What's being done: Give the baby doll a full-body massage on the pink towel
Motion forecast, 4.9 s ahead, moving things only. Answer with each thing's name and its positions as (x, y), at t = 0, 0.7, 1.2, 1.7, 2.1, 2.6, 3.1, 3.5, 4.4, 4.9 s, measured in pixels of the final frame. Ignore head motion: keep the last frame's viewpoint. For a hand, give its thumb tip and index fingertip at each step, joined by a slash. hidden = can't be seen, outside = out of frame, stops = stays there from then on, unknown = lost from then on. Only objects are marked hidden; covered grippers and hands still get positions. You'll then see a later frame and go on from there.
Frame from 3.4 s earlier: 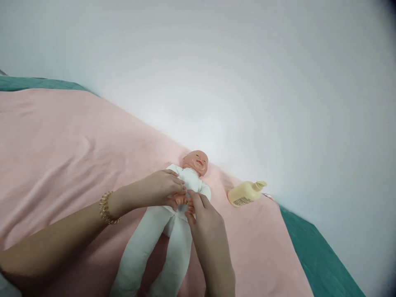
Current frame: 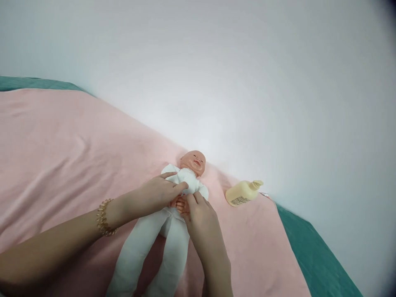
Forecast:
right hand: (190, 209)/(182, 207) (236, 223)/(230, 213) (233, 234)/(230, 225) (241, 229)/(235, 209) (225, 205)/(226, 191) (191, 208)/(186, 200) (190, 209)/(185, 200) (212, 202)/(213, 189) (233, 233)/(235, 227) (236, 226)/(237, 221)

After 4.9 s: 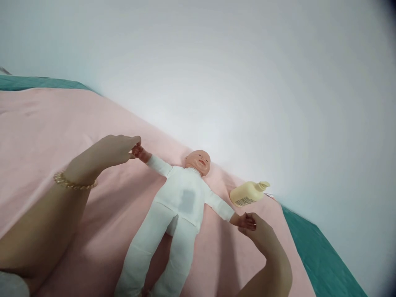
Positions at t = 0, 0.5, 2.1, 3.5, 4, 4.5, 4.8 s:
left hand: (136, 153)/(134, 152) (181, 175)/(190, 172) unknown
right hand: (242, 227)/(243, 222) (235, 210)/(236, 202) (243, 224)/(241, 208) (235, 225)/(247, 218) (242, 226)/(242, 222) (243, 221)/(239, 217) (244, 224)/(244, 216)

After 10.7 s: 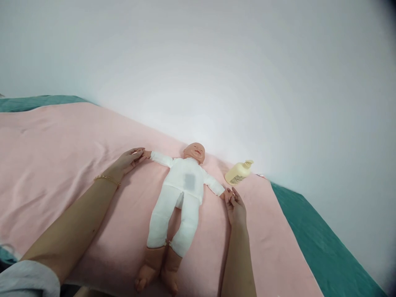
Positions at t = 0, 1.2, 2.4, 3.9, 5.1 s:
right hand: (230, 194)/(232, 189) (234, 191)/(231, 189) (225, 184)/(225, 180) (229, 191)/(231, 185) (234, 191)/(233, 189)

